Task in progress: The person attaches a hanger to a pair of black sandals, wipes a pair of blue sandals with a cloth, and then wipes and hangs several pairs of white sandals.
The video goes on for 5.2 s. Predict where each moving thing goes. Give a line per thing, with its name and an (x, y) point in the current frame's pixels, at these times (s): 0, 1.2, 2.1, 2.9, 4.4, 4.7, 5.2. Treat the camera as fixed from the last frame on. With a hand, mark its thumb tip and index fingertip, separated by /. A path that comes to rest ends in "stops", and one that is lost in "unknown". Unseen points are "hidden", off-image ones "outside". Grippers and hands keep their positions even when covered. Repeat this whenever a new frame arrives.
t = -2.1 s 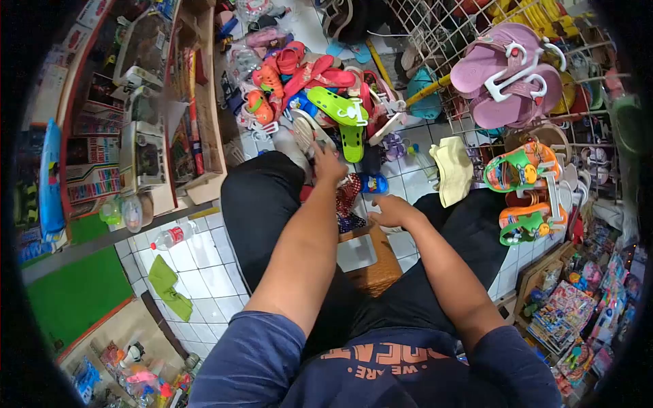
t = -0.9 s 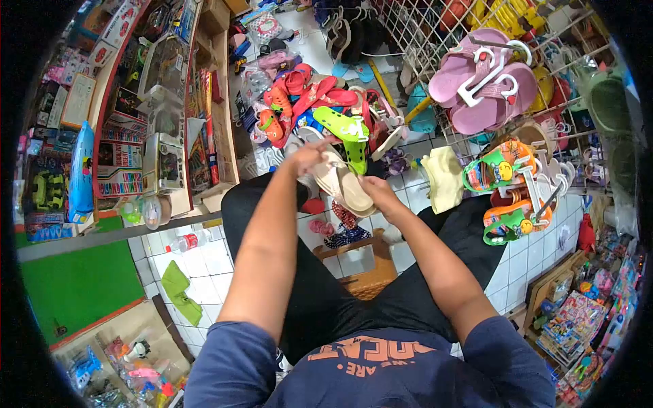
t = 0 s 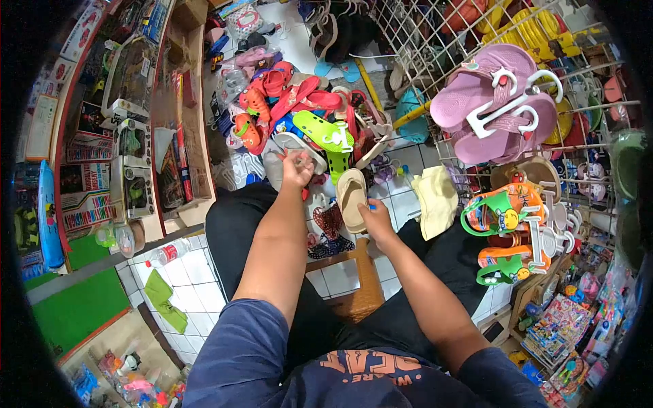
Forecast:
beige flip-flop sandals: (352, 199) (354, 198) (337, 205) (346, 217) (311, 144) stops
white flip-flops with orange straps: (301, 153) (331, 216) (423, 343) (368, 328) (337, 313) (317, 350) (337, 358)
left hand: (300, 151)/(301, 151) (321, 180)/(323, 184) (340, 234)/(349, 219) (338, 239)/(348, 225) (319, 221)/(312, 208) (305, 207)/(309, 192) (288, 200)/(310, 186)
right hand: (359, 205)/(368, 200) (359, 210)/(360, 210) (370, 261)/(378, 229) (391, 210)/(365, 206) (374, 223)/(372, 211) (382, 236)/(398, 193) (393, 232)/(418, 200)

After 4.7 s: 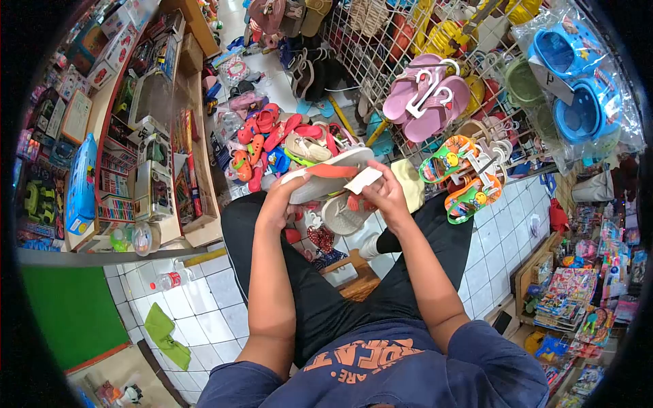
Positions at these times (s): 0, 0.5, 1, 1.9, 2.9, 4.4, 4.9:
white flip-flops with orange straps: (329, 188) (334, 168) (370, 162) (350, 180) (354, 174) (363, 159) (363, 160)
left hand: (307, 175)/(307, 174) (295, 171)/(308, 168) (338, 195)/(349, 171) (334, 175)/(307, 141) (361, 189)/(309, 149) (358, 182)/(358, 188) (362, 181)/(358, 175)
right hand: (362, 188)/(369, 165) (370, 188)/(381, 158) (382, 175)/(374, 173) (384, 175)/(370, 175) (381, 172)/(368, 172) (363, 182)/(371, 187) (358, 192)/(363, 182)

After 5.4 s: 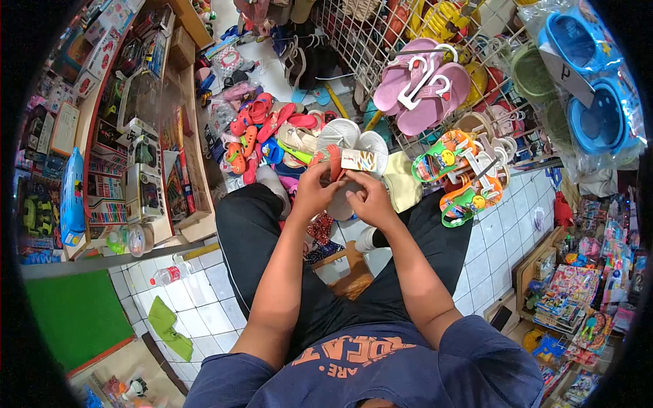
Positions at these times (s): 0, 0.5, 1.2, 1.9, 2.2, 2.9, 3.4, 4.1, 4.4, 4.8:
white flip-flops with orange straps: (349, 158) (338, 169) (340, 166) (344, 177) (338, 193) (324, 210) (330, 220) (329, 185) (324, 189) (304, 184)
left hand: (342, 184)/(336, 174) (325, 178)/(320, 163) (329, 182)/(331, 160) (339, 197)/(345, 178) (335, 203)/(332, 190) (322, 221)/(310, 203) (318, 219)/(318, 214) (322, 202)/(313, 185) (305, 192)/(304, 177) (297, 187)/(309, 182)
right hand: (351, 195)/(348, 173) (357, 172)/(358, 175) (368, 168)/(375, 168) (370, 172)/(377, 171) (360, 187)/(363, 173) (354, 208)/(357, 203) (341, 209)/(338, 210) (351, 198)/(343, 188) (364, 183)/(368, 175) (382, 199)/(400, 169)

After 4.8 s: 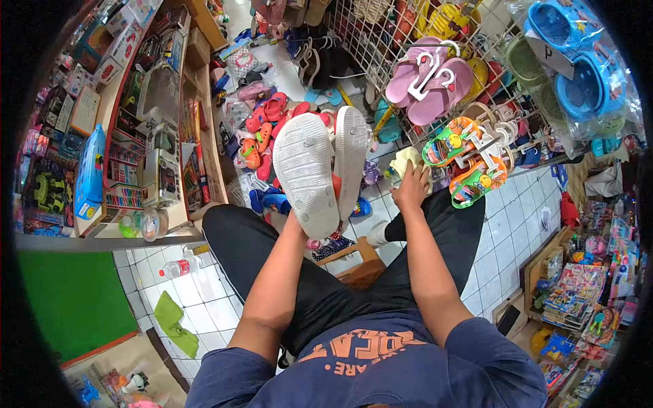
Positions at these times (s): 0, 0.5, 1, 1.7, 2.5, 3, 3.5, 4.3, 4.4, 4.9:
white flip-flops with orange straps: (321, 168) (332, 159) (330, 157) (325, 184) (329, 172) (339, 197) (323, 171) (302, 158) (304, 167) (299, 157)
pale yellow cloth: (406, 162) (411, 160) (397, 174) (351, 148) (358, 165) (366, 165) (332, 165) (375, 176) (331, 175) (337, 222)
left hand: (315, 171)/(326, 167) (325, 160)/(333, 156) (312, 156)/(308, 165) (317, 169)/(314, 164) (338, 178)/(322, 160) (347, 186)/(339, 160) (318, 157)/(320, 146) (290, 155)/(307, 144) (300, 143)/(319, 134) (288, 149)/(290, 145)
right hand: (394, 189)/(410, 160) (414, 188)/(426, 166) (397, 186)/(399, 170) (365, 175)/(368, 147) (376, 167)/(370, 153) (375, 165)/(371, 164) (336, 178)/(339, 138) (372, 201)/(389, 144) (343, 195)/(348, 135) (347, 231)/(341, 207)

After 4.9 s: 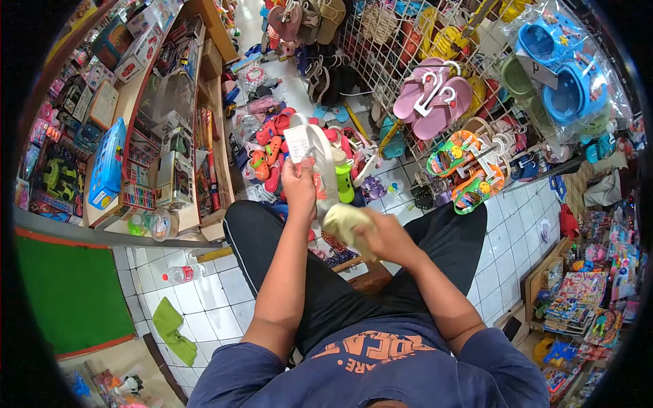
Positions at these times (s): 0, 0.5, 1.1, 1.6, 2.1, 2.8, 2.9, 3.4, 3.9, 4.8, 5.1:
white flip-flops with orange straps: (314, 165) (317, 166) (350, 185) (350, 182) (371, 185) (382, 183) (384, 184) (376, 185) (346, 175) (349, 182) (349, 183)
pale yellow cloth: (349, 226) (335, 202) (384, 196) (384, 203) (398, 195) (428, 192) (428, 191) (415, 187) (400, 183) (396, 177) (399, 174)
left hand: (305, 157)/(306, 154) (310, 168)/(301, 163) (321, 169)/(336, 164) (327, 161)/(340, 161) (368, 183)/(365, 179) (357, 166)/(361, 161) (359, 171)/(365, 167) (355, 182)/(366, 169) (308, 173)/(324, 158) (319, 171)/(339, 168) (319, 172)/(337, 169)
right hand: (359, 234)/(353, 212) (352, 214)/(339, 192) (397, 199)/(382, 187) (391, 192)/(377, 195) (408, 180)/(385, 176) (418, 174)/(387, 174) (418, 174)/(388, 174) (408, 170)/(384, 178) (431, 173)/(400, 161) (381, 183)/(379, 180) (373, 186)/(378, 176)

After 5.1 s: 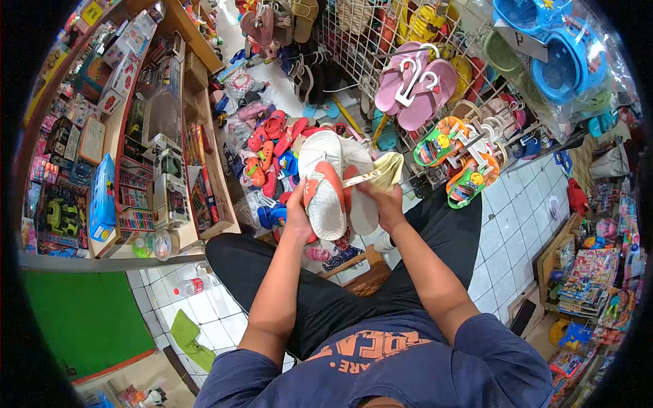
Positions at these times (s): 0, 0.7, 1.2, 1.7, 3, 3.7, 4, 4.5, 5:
white flip-flops with orange straps: (335, 186) (338, 190) (319, 182) (319, 175) (356, 173) (325, 177) (322, 173) (294, 180) (281, 185)
pale yellow cloth: (386, 171) (384, 171) (379, 178) (342, 180) (333, 201) (370, 213) (350, 197) (351, 225) (394, 192)
left hand: (302, 179)/(321, 173) (321, 196)/(331, 195) (297, 187)/(307, 186) (309, 190)/(311, 170) (326, 166)/(342, 163) (298, 174)/(304, 171) (297, 172)/(305, 163) (257, 182)/(263, 173) (245, 195)/(248, 186)
right hand: (360, 186)/(365, 175) (365, 180)/(370, 173) (375, 174)/(375, 167) (344, 196)/(345, 155) (343, 232)/(323, 194) (385, 223)/(368, 200) (357, 220)/(336, 189) (373, 241)/(344, 219) (405, 190)/(401, 186)

